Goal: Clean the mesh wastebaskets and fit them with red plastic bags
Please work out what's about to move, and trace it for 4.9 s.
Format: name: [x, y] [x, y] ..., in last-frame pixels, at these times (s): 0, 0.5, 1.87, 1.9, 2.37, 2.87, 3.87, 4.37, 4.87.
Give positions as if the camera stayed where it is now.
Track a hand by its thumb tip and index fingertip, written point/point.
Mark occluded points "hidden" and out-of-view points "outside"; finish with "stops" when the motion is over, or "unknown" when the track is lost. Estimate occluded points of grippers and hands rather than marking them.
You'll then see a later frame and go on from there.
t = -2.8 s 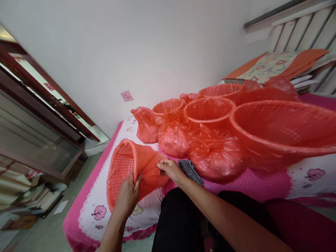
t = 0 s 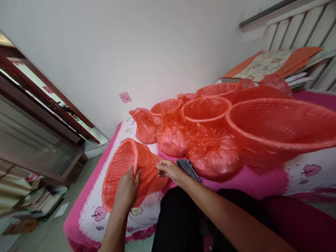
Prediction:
red mesh wastebasket: [133, 172] [134, 174] [137, 169] [138, 169] [140, 169] [137, 175] stops
red plastic liner bag: [145, 170] [148, 170] [149, 170] [150, 169] [152, 171] [147, 173] [148, 172] [151, 171] [151, 172]
left hand: [138, 170]/[137, 172] [141, 179]/[142, 178] [139, 184]/[139, 189] [139, 184]/[138, 190] [142, 189]/[137, 174] [141, 173]/[139, 176] [142, 175]/[142, 184] [141, 187]/[144, 190] [136, 201]/[141, 197]
right hand: [154, 165]/[158, 169] [156, 165]/[160, 168] [166, 163]/[165, 162] [167, 163]/[165, 161] [167, 166]/[163, 159] [165, 169]/[162, 165] [163, 161]/[165, 164] [164, 158]/[165, 163] [165, 159]/[165, 162]

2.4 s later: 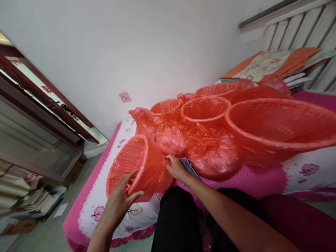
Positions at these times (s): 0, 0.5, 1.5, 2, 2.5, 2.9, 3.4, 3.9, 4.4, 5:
red mesh wastebasket: [140, 169] [136, 174] [136, 174] [137, 173] [137, 175] [137, 176] [135, 177] [133, 177] stops
red plastic liner bag: [151, 171] [146, 172] [147, 172] [150, 170] [150, 172] [151, 173] [147, 174] [144, 174] [142, 174] [138, 176]
left hand: [142, 188]/[136, 173] [140, 173]/[138, 175] [141, 175]/[141, 183] [140, 186]/[144, 189] [136, 200]/[140, 197] [137, 206]/[142, 204] [135, 204]/[139, 199] [133, 203]/[138, 201] [132, 204]/[135, 207] [126, 203]/[118, 185]
right hand: [166, 166]/[162, 159] [164, 169]/[161, 165] [163, 160]/[164, 163] [164, 158]/[164, 162] [165, 158]/[164, 162] [165, 161]/[167, 160] [160, 173]/[163, 171] [158, 176]/[161, 176] [164, 170]/[162, 168] [160, 180]/[158, 171]

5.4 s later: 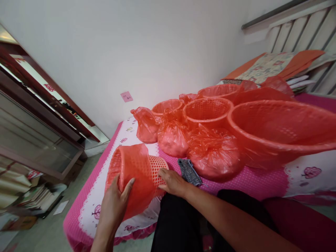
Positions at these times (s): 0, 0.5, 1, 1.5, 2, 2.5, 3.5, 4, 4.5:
red mesh wastebasket: [135, 178] [136, 177] [138, 179] [138, 179] [139, 177] [139, 177] [137, 178] [140, 178] [139, 171]
red plastic liner bag: [136, 178] [140, 175] [149, 174] [149, 174] [152, 173] [150, 173] [146, 175] [151, 174] [152, 169]
left hand: [132, 177]/[126, 177] [137, 181]/[138, 190] [144, 186]/[147, 189] [144, 188]/[147, 189] [146, 188]/[148, 196] [144, 186]/[146, 190] [141, 189]/[144, 188] [147, 193]/[149, 195] [143, 184]/[146, 187]
right hand: [159, 188]/[159, 180] [159, 171]/[162, 174] [161, 167]/[164, 168] [162, 164]/[164, 165] [167, 156]/[166, 160] [162, 166]/[163, 168] [163, 162]/[162, 167] [164, 168]/[167, 167] [170, 157]/[172, 159]

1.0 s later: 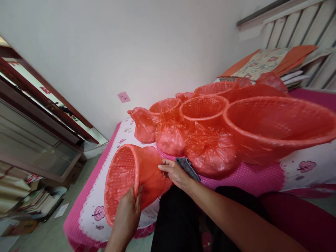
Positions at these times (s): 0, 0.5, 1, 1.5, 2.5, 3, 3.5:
red mesh wastebasket: [135, 179] [135, 180] [137, 178] [136, 178] [135, 179] [137, 178] [137, 172]
left hand: [141, 187]/[145, 189] [141, 188]/[145, 189] [143, 189]/[146, 196] [141, 187]/[144, 191] [138, 190]/[142, 188] [144, 194]/[147, 195] [141, 184]/[144, 188]
right hand: [158, 166]/[161, 168] [159, 164]/[161, 165] [164, 156]/[163, 160] [160, 166]/[160, 167] [160, 161]/[160, 167] [161, 168]/[164, 167] [168, 156]/[170, 158]

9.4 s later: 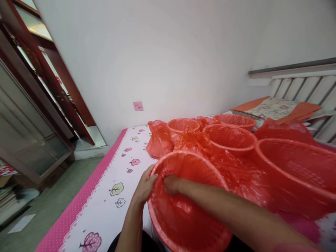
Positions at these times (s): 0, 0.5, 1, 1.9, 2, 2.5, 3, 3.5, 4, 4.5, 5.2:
red mesh wastebasket: [188, 200] [190, 203] [191, 204] [188, 201] [185, 200] [181, 194] [180, 187] [175, 183] [175, 181] stops
red plastic liner bag: [185, 204] [187, 206] [188, 204] [186, 199] [184, 198] [181, 194] [180, 189] [175, 185] [175, 182] stops
left hand: [160, 176]/[164, 165] [163, 173]/[167, 165] [164, 171]/[167, 164] [162, 168]/[166, 168] [157, 166]/[162, 164] [157, 169]/[157, 163] [153, 170]/[154, 166] [153, 166]/[153, 164] [133, 166]/[135, 164] [147, 199]/[139, 185] [151, 196]/[148, 183]

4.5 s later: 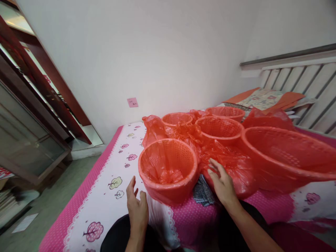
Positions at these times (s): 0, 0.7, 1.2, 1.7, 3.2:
left hand: [143, 187]/[135, 176] [145, 184]/[143, 174] [177, 210]/[185, 206] [164, 194]/[171, 192] [155, 176]/[154, 178]
right hand: [208, 168]/[209, 160] [197, 167]/[195, 164] [196, 180]/[187, 190] [192, 170]/[192, 175] [187, 175]/[180, 178]

